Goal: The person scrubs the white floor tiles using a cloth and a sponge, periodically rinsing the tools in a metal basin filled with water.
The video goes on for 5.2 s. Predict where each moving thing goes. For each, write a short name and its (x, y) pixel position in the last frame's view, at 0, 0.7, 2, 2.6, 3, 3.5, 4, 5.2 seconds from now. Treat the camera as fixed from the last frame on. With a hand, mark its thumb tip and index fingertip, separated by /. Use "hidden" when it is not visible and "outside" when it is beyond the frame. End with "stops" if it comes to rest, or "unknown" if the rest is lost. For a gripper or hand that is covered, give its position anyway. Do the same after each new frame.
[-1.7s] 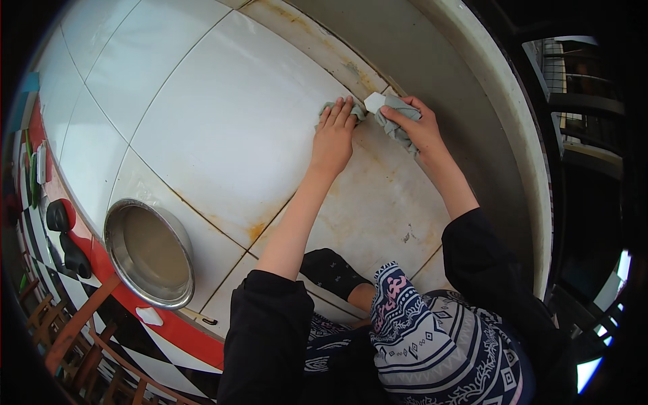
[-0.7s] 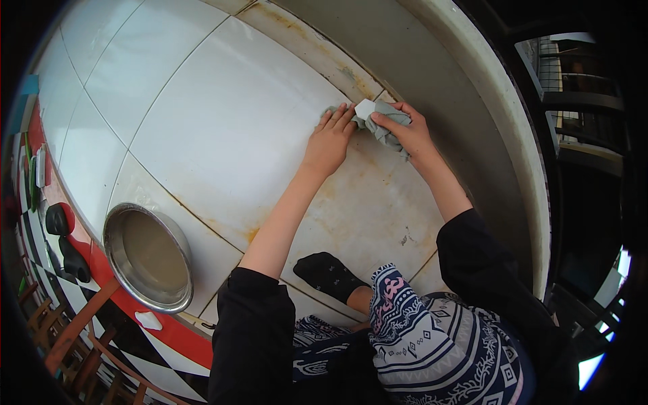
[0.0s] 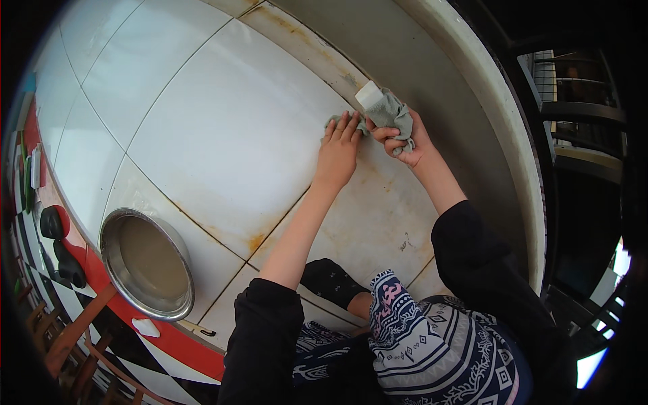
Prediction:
crumpled gray-green cloth: (345, 125) (249, 257) (240, 268) (227, 258) (226, 269) stops
white sponge wrapped in gray-green cloth: (385, 111) (157, 250) (357, 110) (306, 68) (319, 89) (346, 101) (359, 118) (364, 128)
left hand: (352, 138)/(355, 127) (256, 266)/(259, 260) (217, 268)/(228, 247) (202, 263)/(211, 239) (197, 274)/(208, 251) (197, 270)/(211, 253) (197, 268)/(212, 253) (198, 266)/(215, 249)
right hand: (393, 96)/(367, 104) (169, 253)/(154, 249) (350, 114)/(356, 101) (308, 79)/(310, 63) (320, 99)/(322, 81) (346, 110)/(348, 94) (357, 126)/(358, 110) (360, 133)/(363, 117)

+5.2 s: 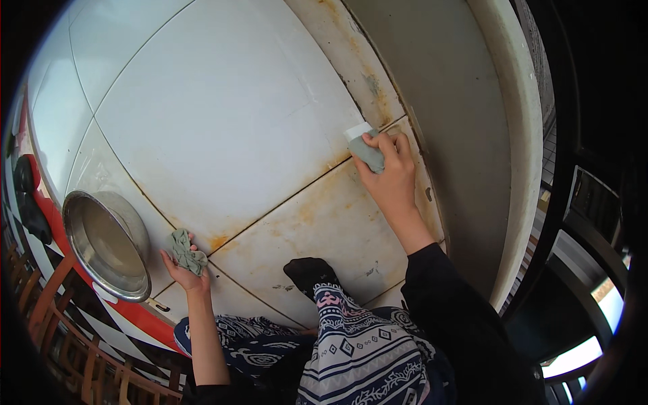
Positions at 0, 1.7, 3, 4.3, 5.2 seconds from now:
crumpled gray-green cloth: (187, 252) (187, 254) (190, 249) (192, 245) (201, 240)
white sponge wrapped in gray-green cloth: (366, 147) (321, 89) (341, 100) (331, 124) (283, 129)
left hand: (159, 247)/(178, 230) (158, 249)/(176, 230) (159, 245)/(179, 225) (162, 240)/(181, 220) (169, 237)/(192, 217)
right hand: (359, 150)/(368, 135) (316, 98)/(322, 79) (334, 109)/(343, 90) (328, 133)/(333, 114) (283, 138)/(283, 118)

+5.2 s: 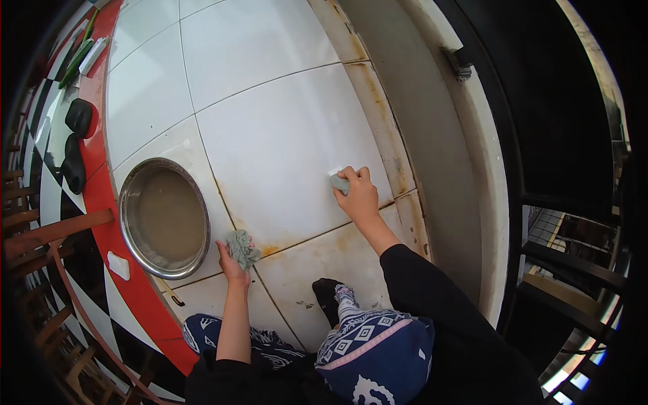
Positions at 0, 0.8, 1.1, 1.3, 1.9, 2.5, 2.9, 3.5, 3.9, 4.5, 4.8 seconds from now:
crumpled gray-green cloth: (242, 249) (242, 245) (245, 242) (244, 243) (243, 242) (245, 242) (246, 244) (247, 243) (253, 235) (279, 94) (330, 115)
white sponge wrapped in gray-green cloth: (339, 181) (326, 156) (324, 140) (335, 190) (329, 188) (319, 134) (331, 167) (345, 184) (325, 122) (388, 178) (378, 178)
left hand: (215, 237)/(239, 229) (218, 233)/(241, 226) (218, 229)/(242, 221) (218, 232)/(242, 224) (217, 231)/(240, 223) (220, 229)/(242, 221) (223, 233)/(244, 225) (223, 232)/(243, 224) (233, 224)/(245, 218) (284, 99)/(280, 90) (331, 124)/(333, 114)
right hand: (337, 187)/(342, 173) (325, 163)/(330, 148) (323, 145)/(330, 130) (331, 196)/(336, 182) (327, 193)/(332, 178) (319, 141)/(325, 126) (328, 172)/(336, 159) (340, 185)/(347, 171) (317, 124)/(328, 113) (382, 174)/(390, 172) (372, 173)/(379, 171)

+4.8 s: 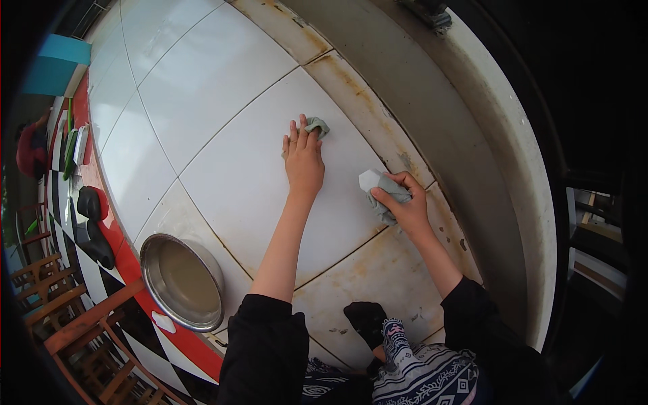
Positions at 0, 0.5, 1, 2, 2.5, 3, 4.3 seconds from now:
crumpled gray-green cloth: (313, 130) (297, 96) (348, 125) (298, 154) (344, 138) (384, 209) (199, 257)
white sponge wrapped in gray-green cloth: (383, 190) (403, 193) (414, 188) (421, 222) (425, 218) (417, 232) (317, 290)
left hand: (316, 139)/(315, 128) (297, 103)/(299, 93) (343, 134)/(349, 125) (304, 158)/(294, 146) (341, 147)/(346, 139) (384, 217)/(395, 210) (218, 276)/(198, 260)
right hand: (374, 188)/(384, 179) (395, 191)/(404, 183) (406, 187)/(415, 178) (413, 220)/(420, 208) (419, 215)/(426, 205) (410, 229)/(419, 215) (309, 295)/(312, 278)

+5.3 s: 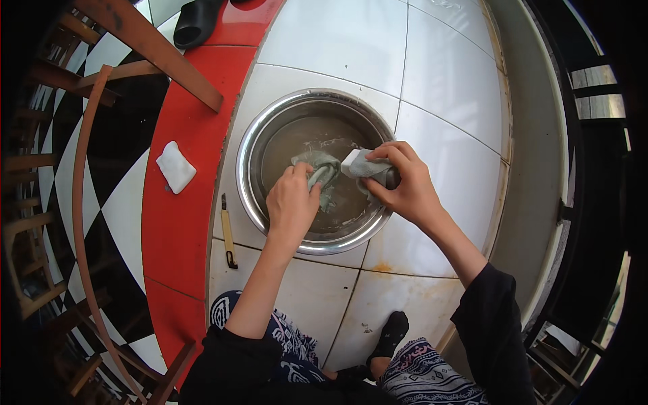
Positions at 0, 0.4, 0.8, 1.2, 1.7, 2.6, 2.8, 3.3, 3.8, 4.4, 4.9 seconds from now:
crumpled gray-green cloth: (318, 169) (295, 154) (306, 154) (304, 162) (303, 173) (306, 161) (317, 169) (316, 182) (315, 186) (303, 188) (295, 185)
white sponge wrapped in gray-green cloth: (367, 168) (348, 177) (349, 180) (349, 183) (353, 177) (357, 179) (360, 183) (365, 198) (371, 200) (369, 195) (369, 193)
left hand: (318, 184)/(311, 170) (287, 151)/(277, 149) (305, 179)/(302, 166) (303, 183)/(293, 160) (305, 180)/(299, 171) (305, 172)/(294, 165) (317, 167)/(306, 158) (318, 160)/(315, 165) (312, 154)/(312, 159) (302, 150)/(306, 181) (283, 149)/(297, 177)
right hand: (373, 179)/(374, 155) (358, 189)/(357, 172) (361, 191)/(358, 174) (360, 193)/(359, 177) (360, 194)/(357, 178) (365, 192)/(362, 176) (368, 198)/(366, 179) (370, 211)/(372, 189) (377, 212)/(379, 191) (375, 208)/(376, 189) (375, 207)/(377, 186)

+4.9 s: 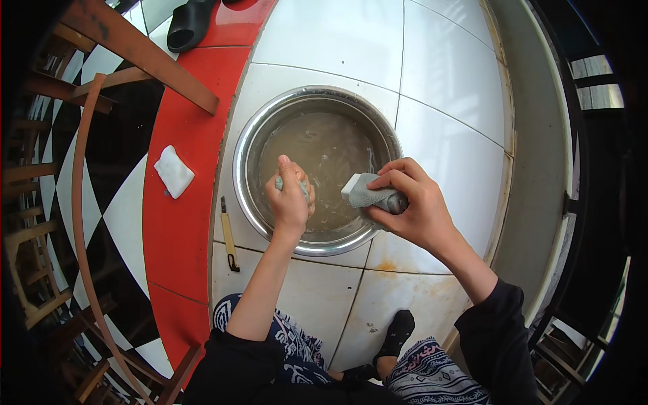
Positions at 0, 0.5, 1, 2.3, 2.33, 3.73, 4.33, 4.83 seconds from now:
crumpled gray-green cloth: (294, 186) (296, 180) (406, 242) (362, 232) (360, 230) (452, 240) (450, 259) (464, 149)
white sponge wrapped in gray-green cloth: (370, 192) (400, 188) (484, 255) (486, 279) (486, 279) (480, 287) (479, 288) (479, 293)
left hand: (280, 150)/(296, 178) (275, 142)/(287, 159) (412, 237)/(412, 208) (361, 239)/(365, 215) (363, 238)/(366, 213) (448, 244)/(464, 234) (443, 269)/(459, 264) (466, 162)/(474, 145)
right hand: (375, 206)/(377, 185) (401, 190)/(410, 167) (498, 253)/(488, 243) (497, 280)/(487, 274) (497, 280)/(487, 274) (490, 284)/(479, 277) (489, 284)/(481, 277) (489, 289)/(483, 282)

